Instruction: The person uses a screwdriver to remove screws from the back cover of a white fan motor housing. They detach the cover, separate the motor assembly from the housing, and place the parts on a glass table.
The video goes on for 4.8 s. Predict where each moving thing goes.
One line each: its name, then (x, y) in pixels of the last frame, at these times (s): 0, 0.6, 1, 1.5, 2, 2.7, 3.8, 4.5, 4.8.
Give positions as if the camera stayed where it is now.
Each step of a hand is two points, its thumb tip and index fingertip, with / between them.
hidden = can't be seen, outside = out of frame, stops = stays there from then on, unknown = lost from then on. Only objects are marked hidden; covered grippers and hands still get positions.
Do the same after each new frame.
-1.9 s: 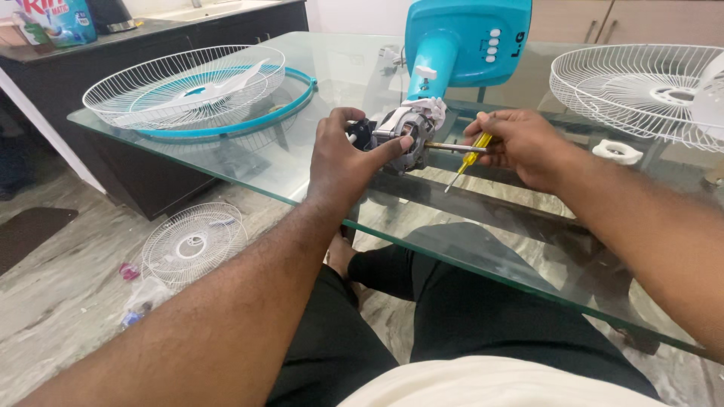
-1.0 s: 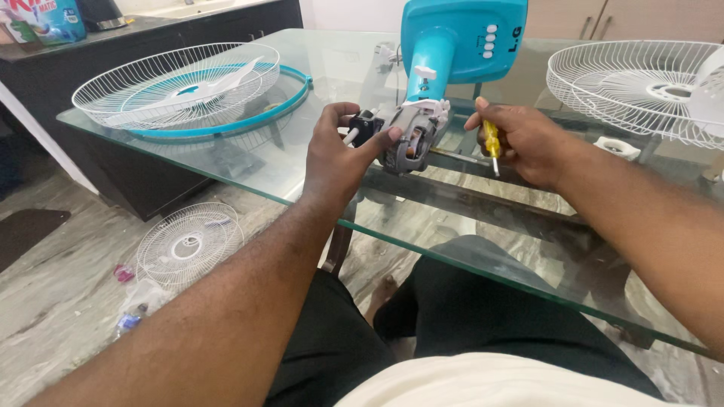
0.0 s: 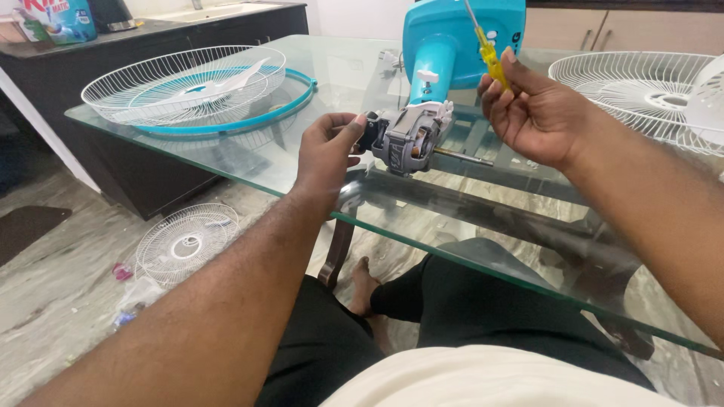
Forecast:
yellow-handled screwdriver: (489, 54) (482, 121) (472, 138) (493, 132) (510, 119) stops
teal table fan with exposed motor: (409, 138) (408, 140) (411, 138) (425, 138) (441, 139) (443, 146) (436, 151) stops
left hand: (361, 119)/(359, 124) (365, 124)/(358, 122) (364, 120)/(361, 124) (374, 125)/(373, 128) (385, 127)/(383, 133) (382, 124)/(379, 136) (379, 121)/(376, 136) (407, 143)/(395, 128) (403, 137)/(394, 130)
right hand: (510, 48)/(488, 73) (460, 136)/(476, 148) (453, 168)/(464, 160) (477, 157)/(485, 142) (494, 144)/(501, 136) (488, 126)/(489, 147) (489, 125)/(484, 151) stops

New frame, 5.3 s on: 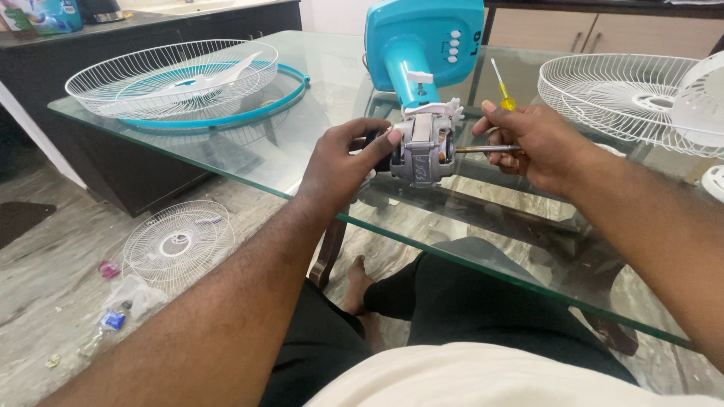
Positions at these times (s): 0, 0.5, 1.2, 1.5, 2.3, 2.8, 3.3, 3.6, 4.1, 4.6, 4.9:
yellow-handled screwdriver: (507, 103) (507, 103) (512, 98) (511, 101) (504, 111) (482, 116) (477, 113) (487, 111) (483, 117) (478, 121) (475, 123)
teal table fan with exposed motor: (423, 146) (423, 145) (423, 141) (424, 140) (428, 114) (425, 110) (413, 117) (416, 124) (413, 137) stops
left hand: (397, 134)/(389, 132) (423, 171)/(397, 117) (435, 182)/(410, 111) (452, 201)/(428, 90) (471, 131)/(430, 110) (421, 81)/(412, 103) (370, 98)/(410, 107) (375, 107)/(420, 124) (379, 118)/(425, 184) (405, 106)/(385, 116) (435, 157)/(406, 105)
right hand: (488, 107)/(480, 133) (487, 106)/(478, 134) (495, 94)/(483, 127) (497, 91)/(478, 124) (487, 100)/(472, 127) (466, 111)/(454, 134) (465, 107)/(443, 134) (469, 106)/(452, 135) (466, 114)/(452, 139) (459, 121)/(450, 144) (454, 121)/(445, 144)

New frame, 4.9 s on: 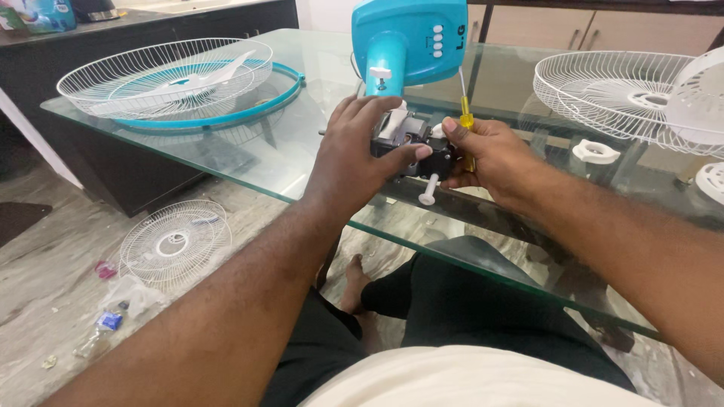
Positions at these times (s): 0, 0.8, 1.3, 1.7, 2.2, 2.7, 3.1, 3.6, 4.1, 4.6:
yellow-handled screwdriver: (467, 120) (481, 109) (481, 106) (453, 102) (465, 127) (475, 131) (469, 136) (468, 134) (468, 135) (478, 132)
left hand: (427, 154)/(397, 102) (419, 155)/(404, 110) (416, 141)/(404, 107) (415, 140)/(401, 104) (411, 140)/(403, 103) (410, 139)/(388, 101) (410, 136)/(389, 99) (408, 138)/(369, 102) (409, 139)/(369, 102) (414, 144)/(365, 103)
right hand: (446, 118)/(438, 142) (464, 107)/(453, 131) (490, 86)/(470, 120) (461, 111)/(464, 125) (476, 122)/(470, 140) (483, 121)/(482, 148) (476, 127)/(474, 151) (475, 124)/(475, 151) (475, 124)/(477, 151) (486, 111)/(495, 136)

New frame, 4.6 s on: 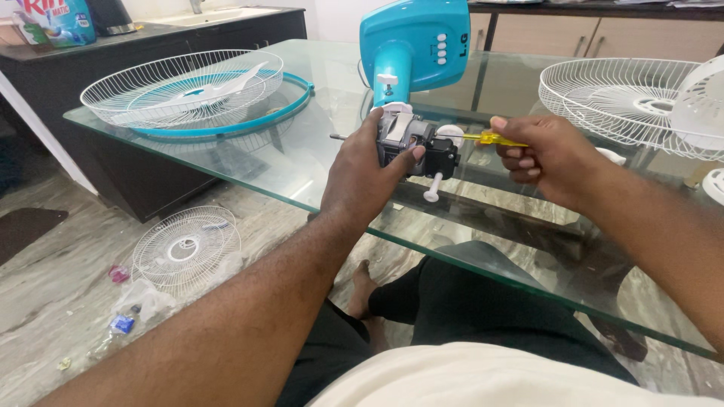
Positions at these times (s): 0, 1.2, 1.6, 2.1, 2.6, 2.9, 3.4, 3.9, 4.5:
yellow-handled screwdriver: (486, 139) (482, 143) (477, 138) (471, 136) (482, 135) (480, 146) (472, 144) (469, 138) (473, 135)
left hand: (424, 151)/(375, 111) (418, 150)/(379, 110) (420, 150)/(383, 111) (416, 154)/(383, 114) (412, 151)/(378, 110) (411, 156)/(379, 109) (415, 155)/(386, 112) (412, 154)/(384, 108) (409, 152)/(381, 108)
right hand: (495, 118)/(504, 143) (491, 123)/(486, 157) (481, 128)/(486, 153) (477, 141)/(490, 150) (487, 116)/(492, 140) (486, 126)/(478, 158) (474, 132)/(463, 154) (469, 139)/(464, 156) (465, 132)/(463, 133)

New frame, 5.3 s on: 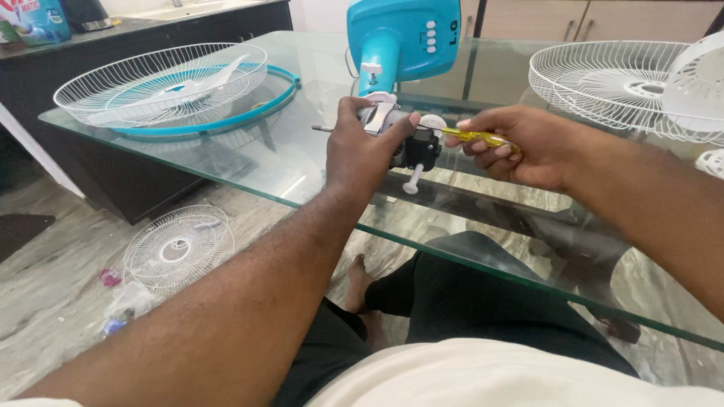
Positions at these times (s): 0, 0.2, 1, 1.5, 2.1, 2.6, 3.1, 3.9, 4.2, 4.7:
yellow-handled screwdriver: (469, 137) (471, 129) (456, 131) (461, 135) (467, 131) (470, 131) (465, 126) (461, 128) (458, 127) (453, 137)
left hand: (417, 119)/(372, 108) (415, 115)/(376, 104) (408, 118)/(322, 102) (406, 117)/(372, 105) stops
right hand: (467, 122)/(455, 144) (481, 117)/(463, 132) (465, 125)/(457, 137) (463, 125)/(459, 153) (470, 118)/(468, 143) (472, 117)/(467, 140) (468, 119)/(466, 145) (465, 125)/(467, 149) (459, 131)/(462, 152) (457, 139)/(458, 163)

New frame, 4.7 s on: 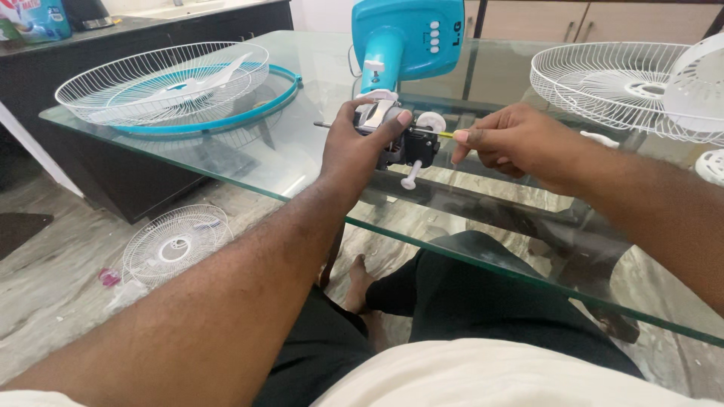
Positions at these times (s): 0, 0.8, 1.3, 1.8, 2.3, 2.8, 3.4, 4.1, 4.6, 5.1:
right hand: (458, 137)/(458, 162) (461, 120)/(456, 157) (454, 126)/(456, 158) (454, 138)/(464, 156) (453, 135)/(450, 139) (479, 108)/(466, 153) (456, 127)/(470, 143) (454, 128)/(465, 137) (449, 143)/(457, 130) (459, 136)/(461, 129)

